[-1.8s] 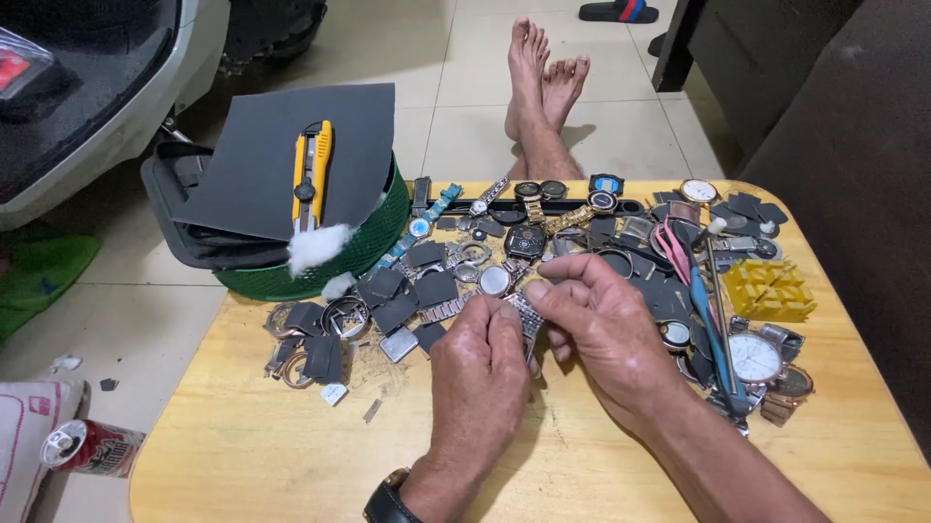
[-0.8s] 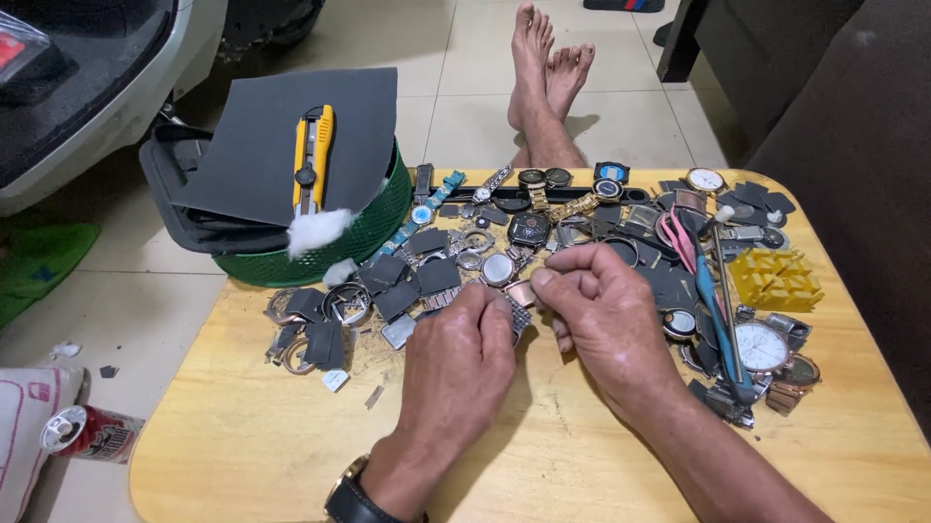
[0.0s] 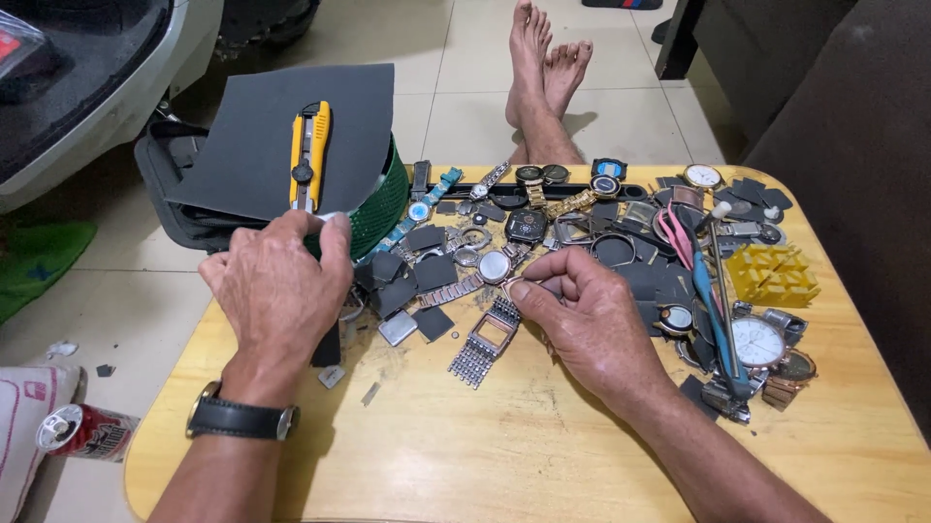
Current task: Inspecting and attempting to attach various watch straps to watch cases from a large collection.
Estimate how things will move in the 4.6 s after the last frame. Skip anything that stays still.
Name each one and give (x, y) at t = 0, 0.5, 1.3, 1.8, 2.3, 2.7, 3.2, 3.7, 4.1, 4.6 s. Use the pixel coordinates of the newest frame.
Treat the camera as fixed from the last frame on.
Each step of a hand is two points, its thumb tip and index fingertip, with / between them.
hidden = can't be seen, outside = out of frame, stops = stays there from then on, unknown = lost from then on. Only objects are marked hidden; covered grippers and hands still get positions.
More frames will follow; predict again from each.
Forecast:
silver rectangular watch case with link bracelet: (490, 334) (490, 333) (523, 307) (533, 319) (528, 316) (529, 315) (540, 317) (537, 309) (542, 316) (538, 305)
left hand: (337, 219)/(322, 236) (347, 236)/(323, 224) (494, 296)/(490, 312) (519, 288)/(536, 305) (535, 319)/(535, 296) (525, 301)/(531, 307) (540, 312)/(549, 311) (537, 308)/(542, 308) stops
right hand: (518, 295)/(521, 283) (522, 283)/(535, 269) (540, 279)/(545, 264) (537, 278)/(533, 267) (535, 285)/(537, 261) (534, 296)/(535, 254) (543, 272)/(550, 252) (539, 264)/(544, 250) (536, 278)/(544, 249) (542, 266)/(549, 239)

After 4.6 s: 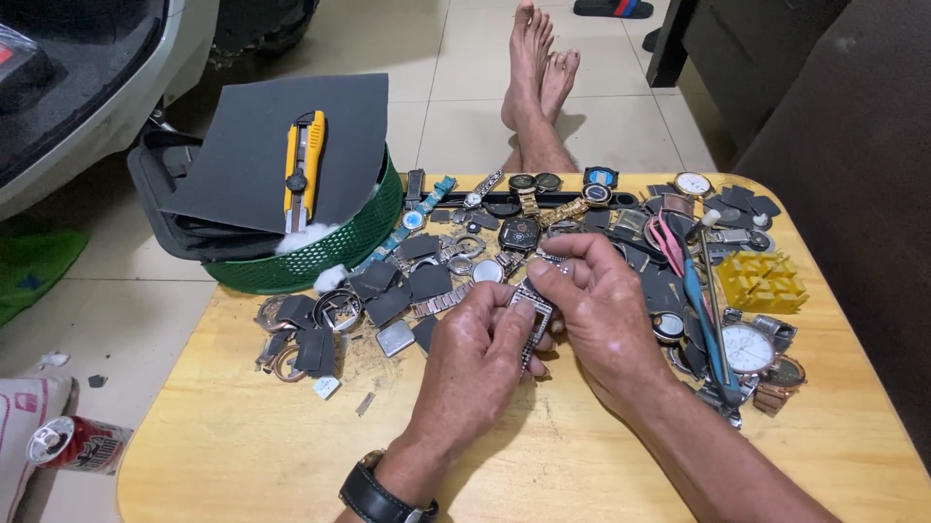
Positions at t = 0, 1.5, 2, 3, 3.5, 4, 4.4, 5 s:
left hand: (532, 311)/(538, 314) (528, 305)/(531, 309) (527, 309)/(543, 317) (524, 307)/(527, 339) (528, 308)/(533, 333) (520, 303)/(524, 336) stops

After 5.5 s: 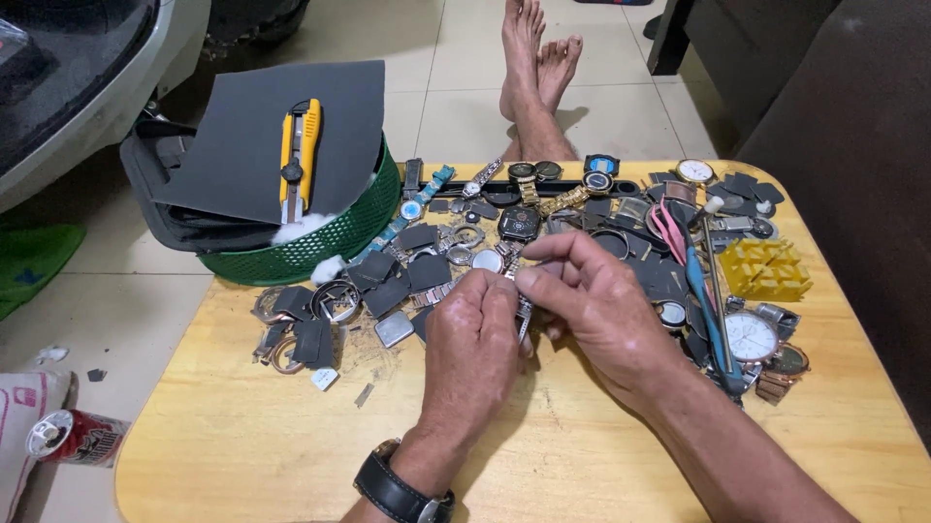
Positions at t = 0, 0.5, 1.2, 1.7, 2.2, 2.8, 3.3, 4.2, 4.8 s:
left hand: (507, 287)/(520, 315) (505, 284)/(522, 307) (518, 289)/(535, 312) (502, 285)/(516, 298) stops

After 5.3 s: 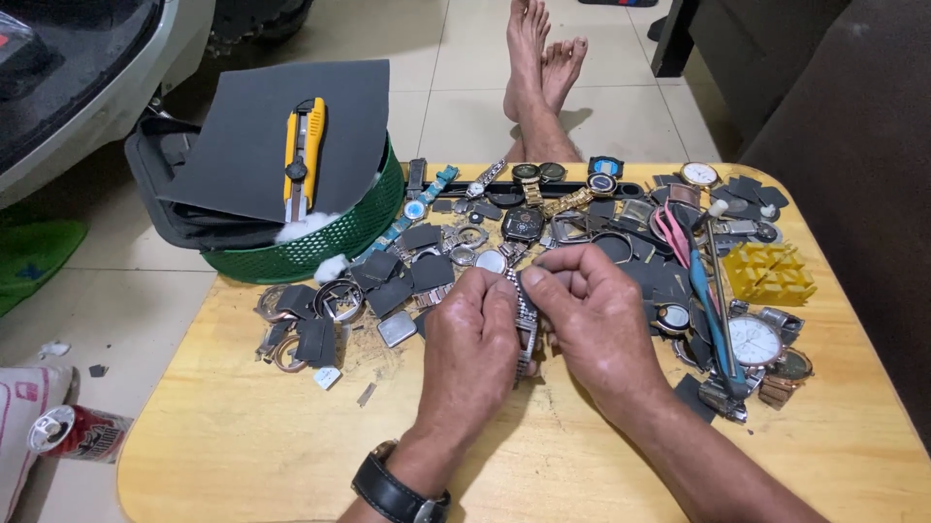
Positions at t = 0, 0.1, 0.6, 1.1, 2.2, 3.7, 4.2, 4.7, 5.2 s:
silver rectangular watch case with link bracelet: (525, 320) (524, 320) (522, 324) (524, 328) (530, 339) (520, 299) (513, 312) (509, 308) (517, 306)
small dark sandpaper piece: hidden hidden hidden hidden (511, 285) hidden (546, 261) (555, 273) (556, 261)
left hand: (507, 290)/(521, 305) (502, 290)/(516, 304) (503, 288)/(516, 306) (506, 286)/(516, 307) (513, 298)/(519, 327) (522, 317)/(537, 319) (538, 319)/(546, 321) (526, 315)/(536, 316) (526, 316)/(539, 319)
right hand: (532, 285)/(534, 270) (530, 283)/(532, 269) (526, 283)/(530, 261) (526, 281)/(530, 263) (522, 288)/(508, 263) (526, 300)/(520, 266) (537, 279)/(544, 242) (530, 288)/(528, 256) (533, 273)/(535, 243)

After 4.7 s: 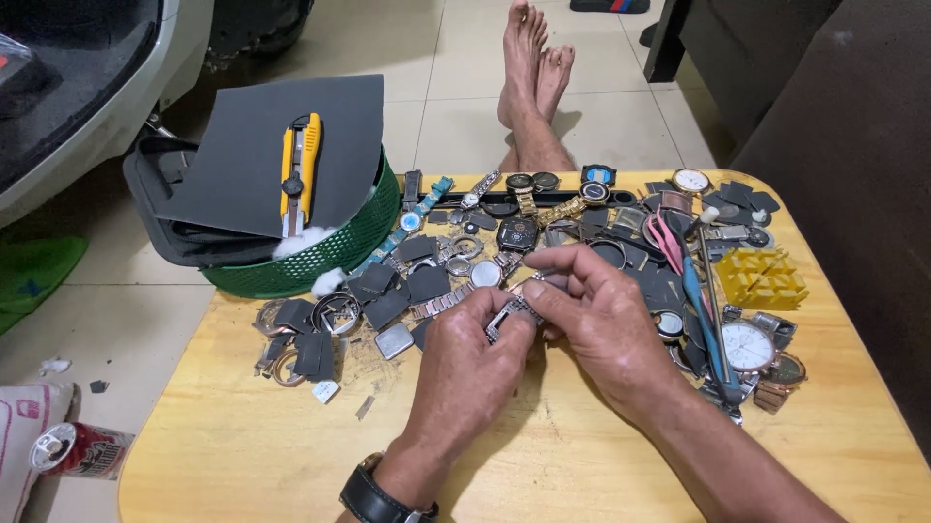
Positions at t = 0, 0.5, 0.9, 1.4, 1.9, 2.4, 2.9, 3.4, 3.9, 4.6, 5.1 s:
silver rectangular watch case with link bracelet: (508, 315) (515, 313) (507, 313) (516, 312) (519, 311) (525, 316) (526, 320) (529, 317) (531, 316) (529, 320) (526, 323)
left hand: (525, 322)/(535, 323) (525, 323)/(538, 326) (529, 320)/(534, 325) (529, 322)/(538, 327) (523, 317)/(535, 329) (518, 315)/(533, 338) (517, 310)/(524, 343) (515, 309)/(526, 337) (523, 316)/(539, 339) (520, 312)/(531, 338) (516, 307)/(531, 330)
right hand: (529, 296)/(526, 263) (531, 281)/(533, 251) (527, 295)/(533, 248) (534, 280)/(542, 263) (531, 282)/(538, 253) (523, 296)/(517, 266) (524, 297)/(526, 260) (519, 293)/(527, 254) (529, 274)/(534, 256) (527, 285)/(536, 250) (521, 291)/(534, 249)

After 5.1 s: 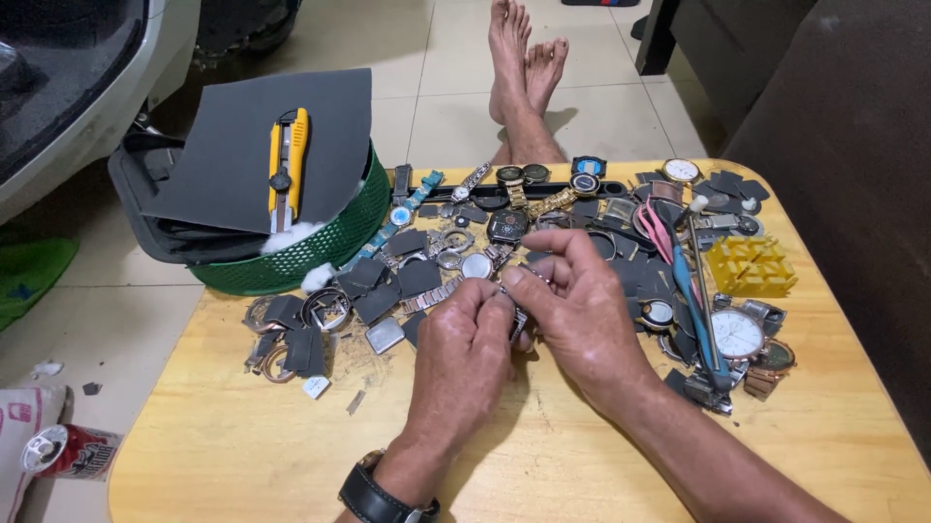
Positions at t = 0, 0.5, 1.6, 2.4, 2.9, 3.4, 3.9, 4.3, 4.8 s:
silver rectangular watch case with link bracelet: (516, 315) (514, 310) (507, 302) (509, 298) (520, 320) (522, 312) stops
left hand: (506, 299)/(522, 322) (500, 299)/(515, 317) (493, 288)/(517, 303) (493, 285)/(510, 309) (506, 299)/(525, 324) (515, 317)/(535, 316) stops
right hand: (511, 283)/(524, 240) (509, 287)/(519, 243) (507, 289)/(521, 242) (507, 286)/(517, 241) (505, 273)/(497, 246) (517, 269)/(525, 241) (521, 272)/(533, 240) (523, 269)/(531, 242) (529, 263)/(536, 243)

